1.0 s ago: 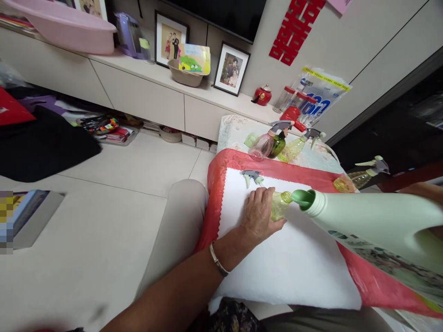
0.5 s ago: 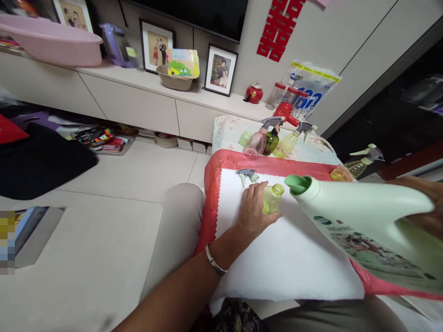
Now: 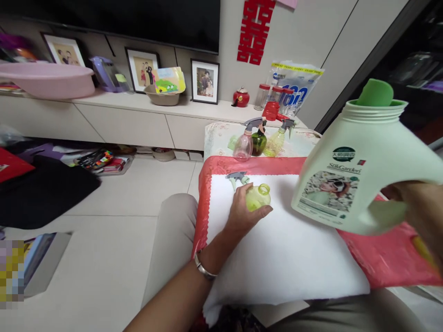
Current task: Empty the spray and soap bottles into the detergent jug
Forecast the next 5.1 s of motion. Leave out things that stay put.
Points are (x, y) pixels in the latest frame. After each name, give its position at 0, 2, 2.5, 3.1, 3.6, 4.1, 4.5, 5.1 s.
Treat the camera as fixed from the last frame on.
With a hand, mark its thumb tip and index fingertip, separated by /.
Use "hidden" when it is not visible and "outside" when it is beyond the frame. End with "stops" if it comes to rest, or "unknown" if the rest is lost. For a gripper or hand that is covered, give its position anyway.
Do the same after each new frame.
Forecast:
pale green detergent jug: (360, 171) (345, 178) stops
round yellow-green bottle: (258, 198) (265, 205) (265, 205) (265, 205) (265, 205) (265, 205) (266, 207) (260, 205)
grey trigger spray head: (237, 178) (238, 171) (230, 120) (275, 157) (269, 178) (267, 178) (263, 181) (257, 183)
left hand: (271, 209)/(253, 184) (233, 173)/(236, 171) (221, 126)/(227, 103) (269, 156)/(273, 142) (268, 180)/(273, 171) (258, 182)/(273, 171) (259, 187)/(248, 164) (273, 205)/(258, 186)

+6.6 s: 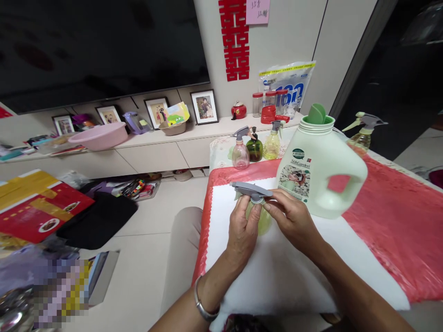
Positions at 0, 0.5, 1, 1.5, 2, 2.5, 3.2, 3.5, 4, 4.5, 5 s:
grey trigger spray head: (252, 191) (253, 192) (255, 191) (257, 190) (256, 191) (258, 189) (256, 190) (256, 189) (258, 190) (259, 191) (262, 193)
right hand: (266, 202)/(260, 200) (264, 202)/(257, 198) (264, 202)/(259, 195) (264, 202)/(257, 195) (263, 204)/(257, 197) (262, 205)/(258, 198) (262, 204)/(254, 199) (259, 206)/(256, 199) (258, 208)/(251, 199) (257, 214)/(254, 196) (262, 205)/(254, 197)

